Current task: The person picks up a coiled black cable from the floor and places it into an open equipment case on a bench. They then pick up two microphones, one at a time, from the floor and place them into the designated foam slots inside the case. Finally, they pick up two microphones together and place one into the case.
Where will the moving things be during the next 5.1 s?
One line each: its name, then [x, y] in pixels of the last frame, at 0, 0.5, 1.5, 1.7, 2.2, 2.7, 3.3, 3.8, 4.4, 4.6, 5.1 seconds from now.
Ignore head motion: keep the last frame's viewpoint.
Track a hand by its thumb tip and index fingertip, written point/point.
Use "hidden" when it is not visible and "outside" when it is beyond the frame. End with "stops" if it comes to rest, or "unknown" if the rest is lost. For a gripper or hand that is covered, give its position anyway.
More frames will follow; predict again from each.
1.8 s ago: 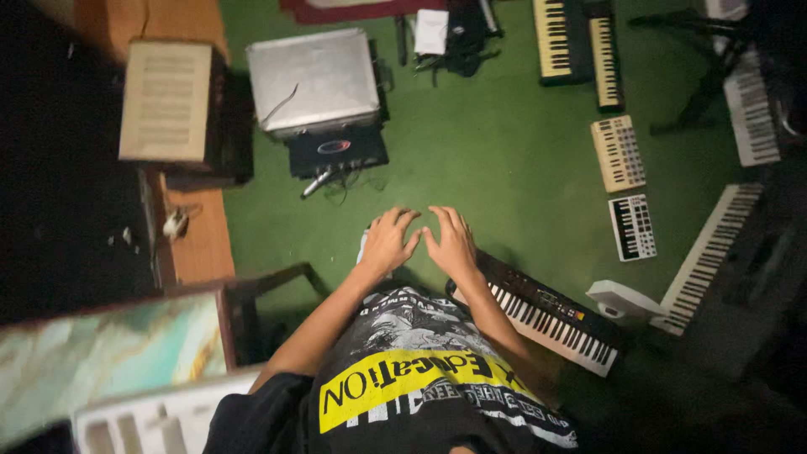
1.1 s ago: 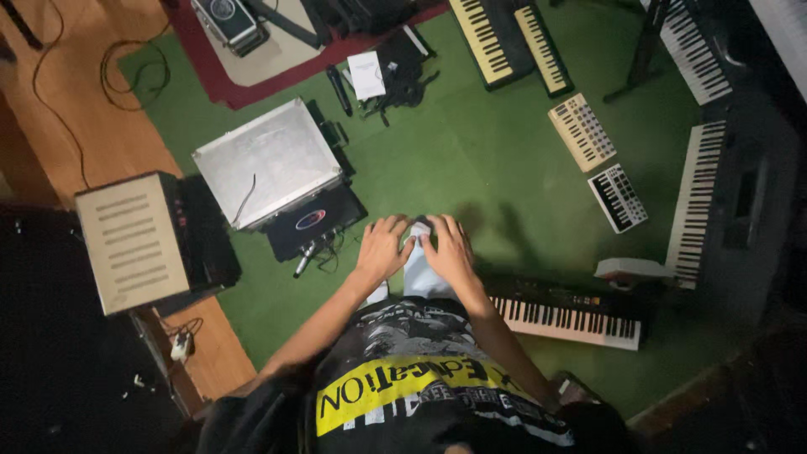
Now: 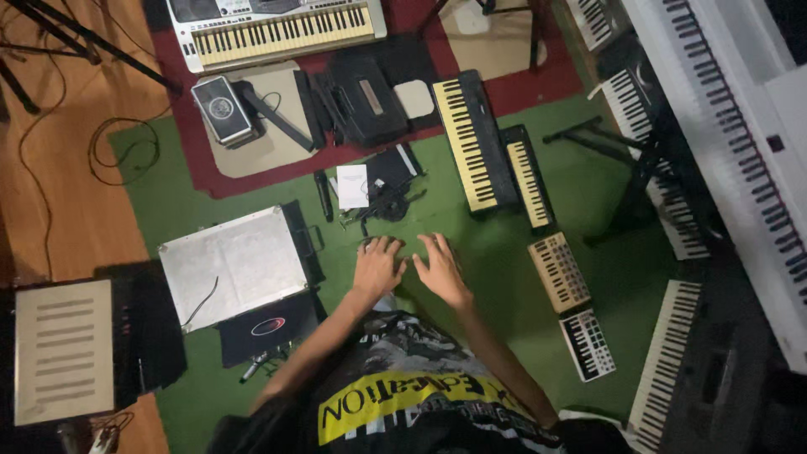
black power adapter with coiled cable: [381, 187] [381, 187] [381, 187] [381, 187] [381, 187] [389, 187] [400, 201] [398, 205] [403, 212] [406, 214] [402, 205]
left hand: [405, 261]/[400, 245] [400, 189]/[391, 173] [390, 182]/[385, 182] [393, 191]/[388, 191] [397, 201]/[391, 199] [398, 204]/[392, 199] [388, 201]/[387, 204] [399, 201]/[393, 198] [396, 202]/[404, 205] [406, 207]/[393, 204] [383, 193]/[386, 196]
right hand: [416, 257]/[422, 236] [412, 187]/[414, 168] [398, 182]/[399, 178] [398, 191]/[397, 185] [399, 197]/[397, 188] [397, 188]/[387, 174] [400, 197]/[401, 192] [398, 203]/[397, 199] [404, 190]/[396, 196] [404, 197]/[400, 200] [400, 193]/[398, 192]

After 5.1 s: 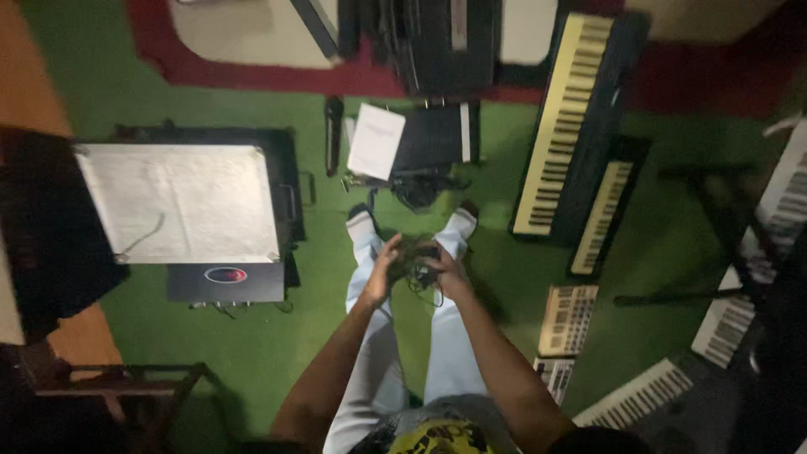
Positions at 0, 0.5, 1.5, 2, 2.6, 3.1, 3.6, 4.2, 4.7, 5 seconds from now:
black power adapter with coiled cable: [417, 264] [383, 339] outside outside outside outside outside outside outside outside
left hand: [393, 254]/[398, 238] [390, 327]/[373, 293] outside outside outside outside outside outside outside outside
right hand: [422, 257]/[421, 246] [411, 332]/[396, 293] outside outside outside outside outside outside outside outside

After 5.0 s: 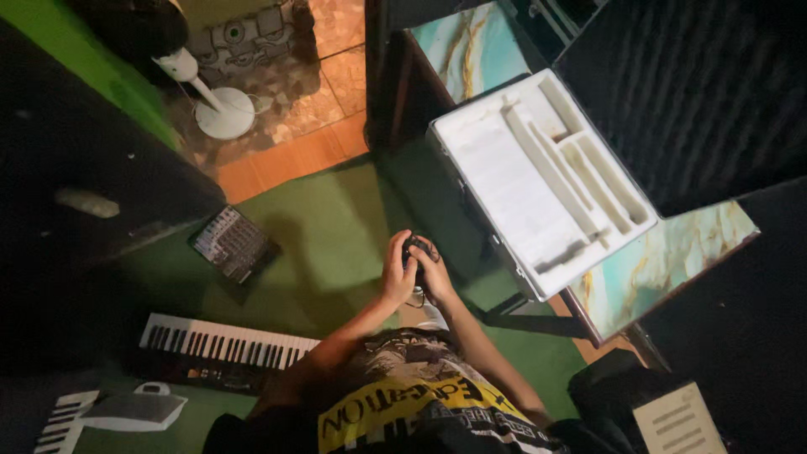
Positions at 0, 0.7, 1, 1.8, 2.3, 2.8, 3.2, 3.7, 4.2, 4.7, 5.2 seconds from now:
black power adapter with coiled cable: [419, 253] [436, 138] [456, 107] [492, 97] [500, 99] [482, 106] [487, 107] [485, 106] [486, 99] stops
left hand: [412, 256]/[406, 233] [432, 142]/[429, 119] [452, 104]/[454, 80] [481, 87]/[487, 76] [493, 91]/[501, 78] [489, 98]/[496, 89] [495, 98]/[496, 96] [493, 95]/[499, 91] [483, 92]/[493, 87] [478, 93]/[490, 86] [484, 88]/[494, 82]
right hand: [414, 248]/[412, 238] [434, 135]/[432, 130] [456, 103]/[455, 98] [484, 88]/[490, 89] [486, 101]/[502, 93] [473, 103]/[482, 95] [475, 109]/[504, 100] [488, 94]/[491, 94] [483, 102]/[500, 92] [475, 95]/[496, 95] [484, 96]/[493, 102]

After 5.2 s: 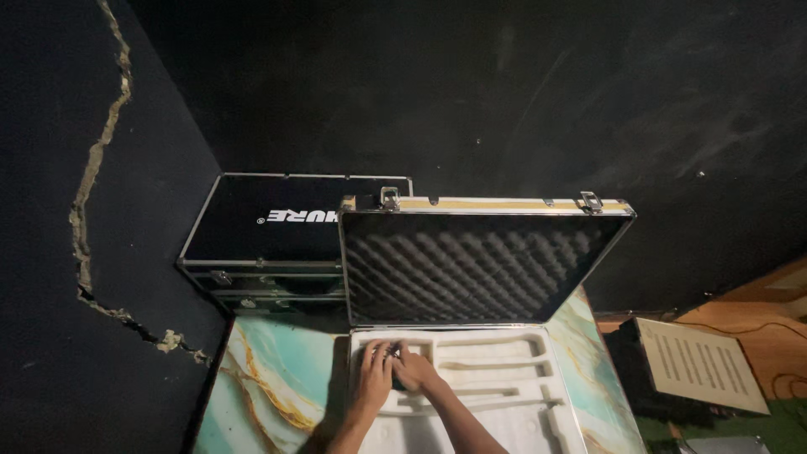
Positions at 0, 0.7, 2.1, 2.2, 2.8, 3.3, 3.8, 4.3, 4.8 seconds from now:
black power adapter with coiled cable: [396, 364] [394, 366] [390, 348] [391, 353] [391, 360] [396, 346] [396, 347] [397, 346] [392, 354]
left hand: [389, 358]/[387, 344] [392, 354]/[388, 348] [377, 345]/[379, 328] [378, 353]/[380, 335] [387, 349]/[383, 342] [395, 346]/[388, 332] [401, 350]/[388, 333] [400, 350]/[385, 333] [391, 362]/[382, 341]
right hand: [392, 358]/[400, 347] [390, 385]/[394, 346] [388, 354]/[404, 331] [387, 364]/[405, 338] [387, 373]/[389, 343] [393, 361]/[402, 334] [395, 358]/[405, 332] [396, 367]/[404, 338] [397, 378]/[403, 349]

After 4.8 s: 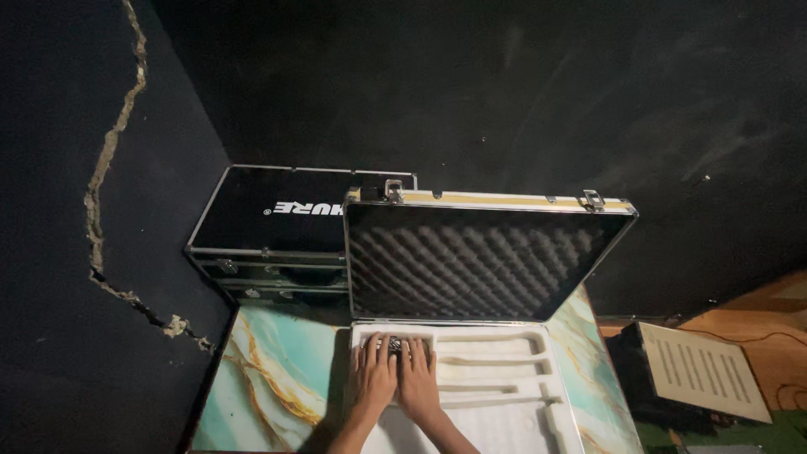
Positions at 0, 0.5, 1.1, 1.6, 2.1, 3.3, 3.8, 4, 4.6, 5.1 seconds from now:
black power adapter with coiled cable: [395, 349] [397, 355] [367, 311] [367, 311] [367, 311] [367, 311] [367, 311] [367, 311] hidden hidden
left hand: [394, 357]/[385, 335] [396, 368]/[387, 344] [398, 402]/[391, 373] [394, 434]/[387, 402] outside/[379, 436] outside outside outside outside outside
right hand: [399, 374]/[406, 344] [399, 382]/[407, 351] [408, 410]/[421, 376] [401, 424]/[414, 385] outside/[410, 421] outside/[435, 447] outside outside outside outside

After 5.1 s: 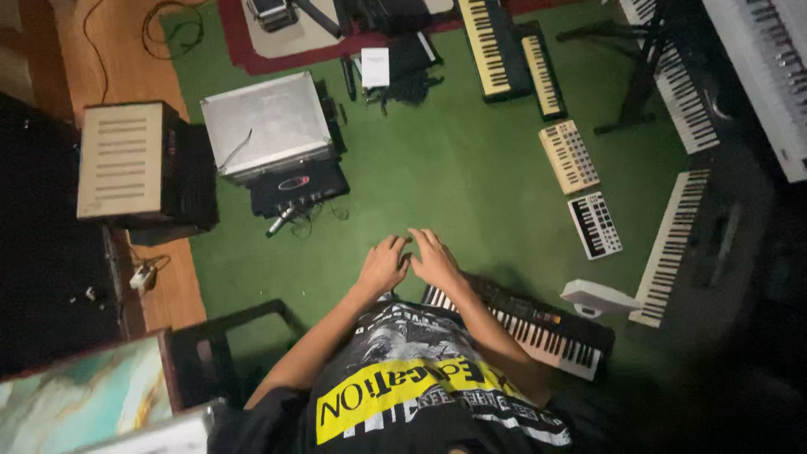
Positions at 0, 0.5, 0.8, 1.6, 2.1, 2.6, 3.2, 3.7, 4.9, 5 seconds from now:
left hand: [409, 259]/[408, 239] [402, 178]/[399, 160] [406, 136]/[403, 121] [411, 24]/[408, 8] outside outside outside outside [405, 61]/[400, 62] [404, 63]/[400, 65]
right hand: [412, 256]/[412, 229] [406, 177]/[409, 154] [410, 134]/[413, 111] [415, 20]/outside outside outside outside outside [409, 69]/[407, 65] [412, 69]/[408, 64]

